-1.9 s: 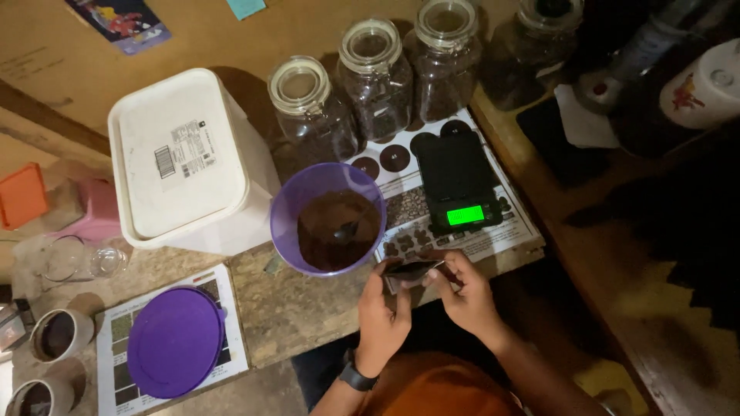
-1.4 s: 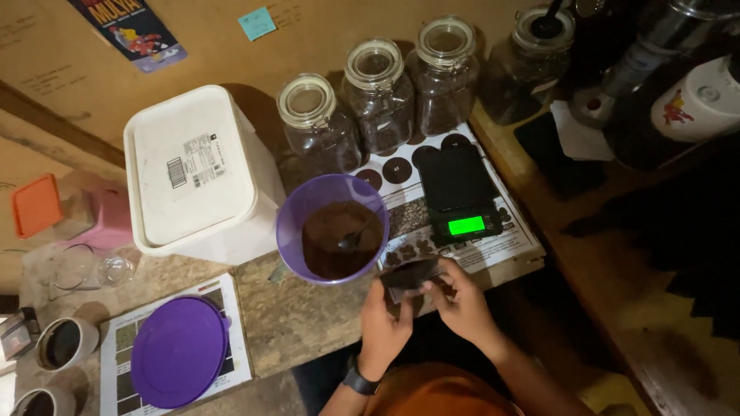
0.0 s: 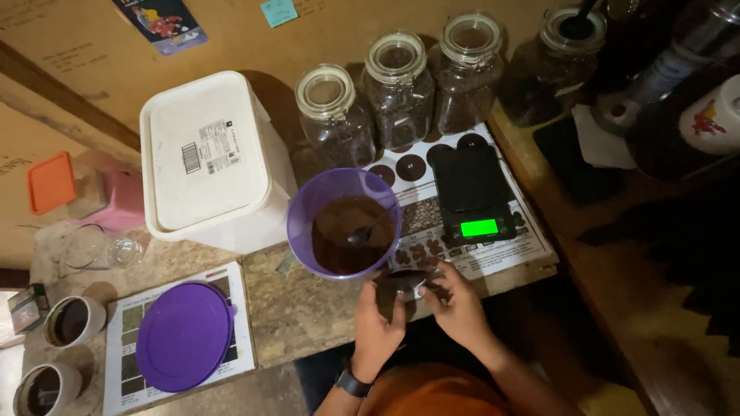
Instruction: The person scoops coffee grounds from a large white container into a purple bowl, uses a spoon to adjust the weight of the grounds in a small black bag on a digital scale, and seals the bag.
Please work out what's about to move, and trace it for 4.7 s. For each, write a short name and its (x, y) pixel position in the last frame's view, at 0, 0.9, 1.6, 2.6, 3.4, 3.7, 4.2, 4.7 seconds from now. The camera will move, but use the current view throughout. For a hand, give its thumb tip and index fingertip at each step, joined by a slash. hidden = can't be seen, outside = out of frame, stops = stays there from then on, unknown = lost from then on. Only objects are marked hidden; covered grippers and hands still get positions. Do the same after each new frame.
small black coffee pouch: (405, 283) (403, 288) (398, 291) (408, 269) (420, 262) (431, 260) (435, 259) (458, 250)
left hand: (400, 294)/(390, 273) (393, 297)/(380, 272) (390, 297)/(378, 273) (400, 281)/(387, 262) (419, 275)/(400, 252) (426, 267)/(424, 261) (443, 260)/(441, 256) (471, 250)/(462, 252)
right hand: (423, 291)/(434, 264) (416, 294)/(420, 266) (415, 295)/(414, 277) (418, 271)/(429, 267) (448, 259)/(448, 242) (451, 255)/(445, 251) (457, 251)/(447, 252) (498, 249)/(488, 248)

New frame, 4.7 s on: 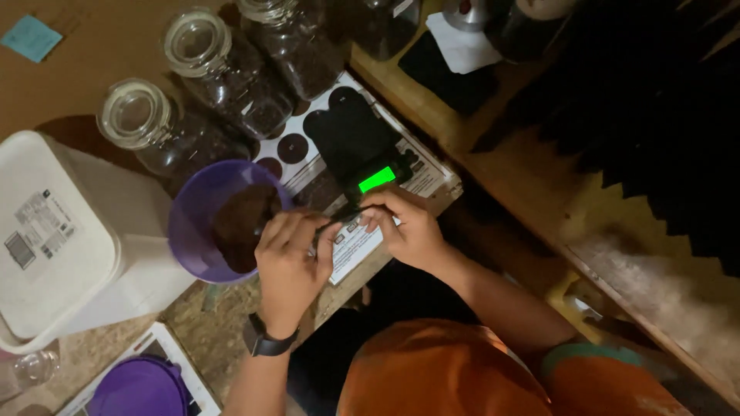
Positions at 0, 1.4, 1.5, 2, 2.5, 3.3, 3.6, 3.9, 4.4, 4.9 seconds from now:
small black coffee pouch: (341, 220) (507, 146) (511, 142) (511, 142) (511, 142) (511, 142) (511, 142) (511, 142) hidden hidden
small black coffee pouch: (445, 73) (445, 73) (445, 73) (445, 73) (448, 72) (430, 65) (365, 99) (291, 181) (219, 232) (195, 249)
left hand: (336, 221)/(330, 226) (518, 156)/(497, 151) (523, 162)/(503, 149) (479, 88)/(475, 79) (473, 114)/(462, 91) (428, 79)/(424, 56) (337, 107)/(326, 99) (246, 212)/(236, 218) (188, 273)/(186, 276) (185, 273)/(190, 280)
right hand: (370, 205)/(360, 207) (520, 173)/(534, 153) (519, 175)/(533, 156) (526, 172)/(535, 157) (526, 176)/(535, 163) (533, 183)/(541, 168) (505, 200)/(502, 205) (365, 211)/(366, 172) (265, 244)/(272, 216) (220, 284)/(209, 258)

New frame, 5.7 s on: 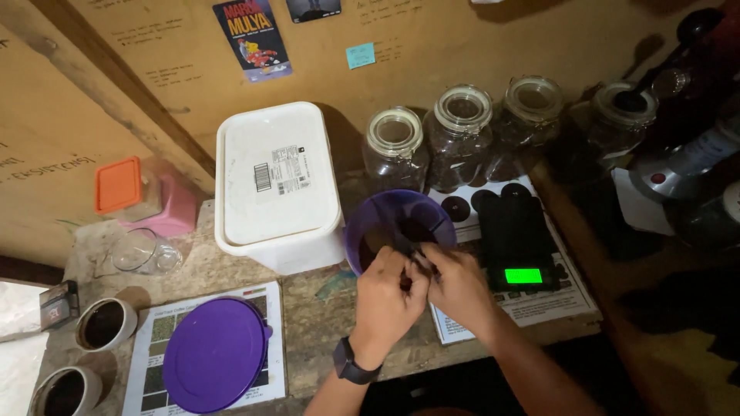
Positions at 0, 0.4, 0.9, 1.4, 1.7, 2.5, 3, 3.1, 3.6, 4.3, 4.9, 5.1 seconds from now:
small black coffee pouch: (402, 244) (400, 239) (410, 243) (414, 235) (414, 233) (413, 237) (417, 238) (416, 236) (405, 221) (351, 217) (302, 222) (297, 226)
left hand: (411, 266)/(404, 281) (403, 238)/(401, 222) (423, 241)/(382, 222) (391, 230)/(357, 204) (377, 224)/(365, 211) (371, 220)/(360, 208) (376, 226)/(372, 232) (371, 231)/(367, 234) (356, 243)/(321, 227) (407, 242)/(350, 206) (369, 251)/(296, 213) (360, 253)/(291, 218)
right hand: (420, 264)/(417, 247) (434, 252)/(417, 242) (415, 281)/(434, 286) (433, 257)/(424, 275) (433, 259)/(421, 260) (428, 261)/(417, 260) (432, 260)/(421, 261) (436, 258)/(423, 263) (435, 251)/(421, 257) (432, 239)/(420, 228) (412, 219)/(422, 231) (411, 226)/(419, 238)

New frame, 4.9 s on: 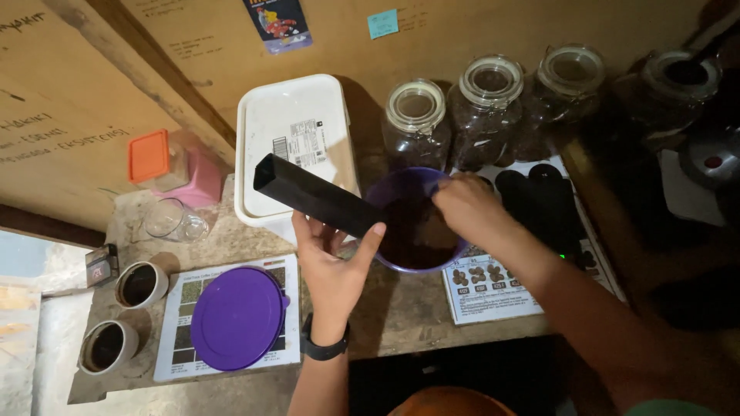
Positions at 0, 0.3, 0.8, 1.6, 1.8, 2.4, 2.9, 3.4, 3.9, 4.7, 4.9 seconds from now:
small black coffee pouch: (319, 196) (314, 200) (316, 192) (366, 178) (364, 178) (309, 186) (303, 192) (312, 185) (343, 179) (319, 187) (307, 193)
metal spoon: hidden hidden (431, 229) (457, 176) (436, 179) hidden hidden (442, 217) (450, 165) (451, 192) (451, 197)
left hand: (385, 228)/(313, 187) (376, 230)/(309, 193) (373, 213)/(318, 184) (415, 177)/(357, 180) (414, 160)/(352, 185) (328, 176)/(330, 179) (326, 185)/(326, 187) (342, 184)/(332, 181) (370, 175)/(355, 177) (335, 183)/(349, 171) (323, 186)/(330, 188)
right hand: (434, 198)/(443, 211) (433, 205)/(441, 218) (439, 223)/(435, 227) (474, 175)/(464, 171) (456, 181)/(441, 177) (506, 175)/(492, 178) (452, 232)/(455, 235) (461, 199)/(458, 203) (484, 160)/(476, 161) (522, 169)/(503, 171) (463, 204)/(468, 201)

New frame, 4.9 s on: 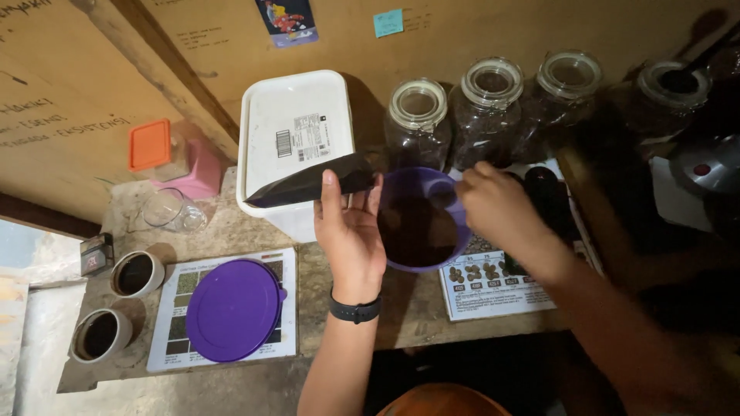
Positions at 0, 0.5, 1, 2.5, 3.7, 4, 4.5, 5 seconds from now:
small black coffee pouch: (312, 183) (307, 185) (320, 180) (365, 169) (441, 196) (516, 176) (558, 193) (559, 192)
metal spoon: (451, 194) (446, 206) (440, 219) hidden hidden (500, 209) stops
left hand: (329, 175)/(335, 179) (327, 181)/(330, 177) (343, 170)/(341, 174) (364, 159)/(380, 149) (391, 186)/(436, 200) (442, 226)/(429, 202) (426, 224)/(422, 200) (419, 232)/(425, 207)
right hand: (462, 202)/(468, 199) (437, 232)/(435, 232) (461, 205)/(456, 204) (546, 158)/(540, 157) (483, 181)/(480, 180) (568, 170)/(569, 169) (603, 192)/(601, 194) (593, 203)/(602, 184)

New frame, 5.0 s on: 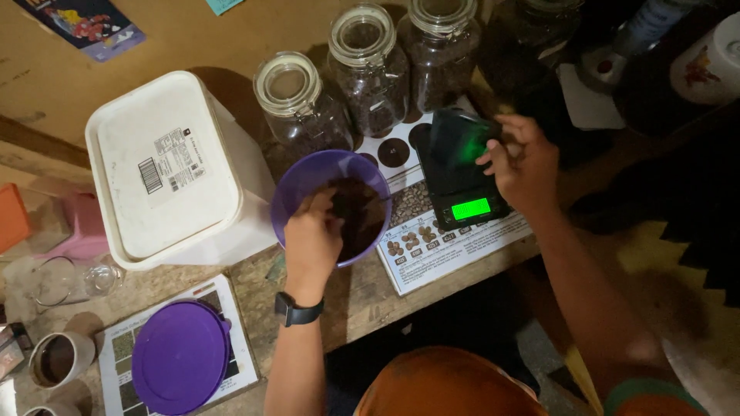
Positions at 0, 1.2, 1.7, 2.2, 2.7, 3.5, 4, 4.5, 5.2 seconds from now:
small black coffee pouch: (461, 140) (455, 143) (312, 235) (235, 257) (277, 263) (326, 231) (318, 241) (292, 247) (414, 114)
metal spoon: (388, 194) hidden hidden hidden (360, 190) (354, 202) (348, 212) (365, 190) hidden
left hand: (337, 221)/(335, 194) (368, 217)/(352, 198) (366, 237)/(240, 198) (285, 263)/(173, 238) (309, 268)/(241, 230) (348, 248)/(303, 198) (337, 257)/(287, 210) (317, 254)/(255, 214) (449, 126)/(384, 77)
right hand: (496, 143)/(499, 119) (477, 151)/(484, 157) (359, 228)/(361, 240) (355, 210)/(358, 198) (375, 201)/(372, 200) (349, 230)/(353, 242) (377, 195)/(370, 204) (395, 190)/(382, 193) (384, 234)/(373, 231)

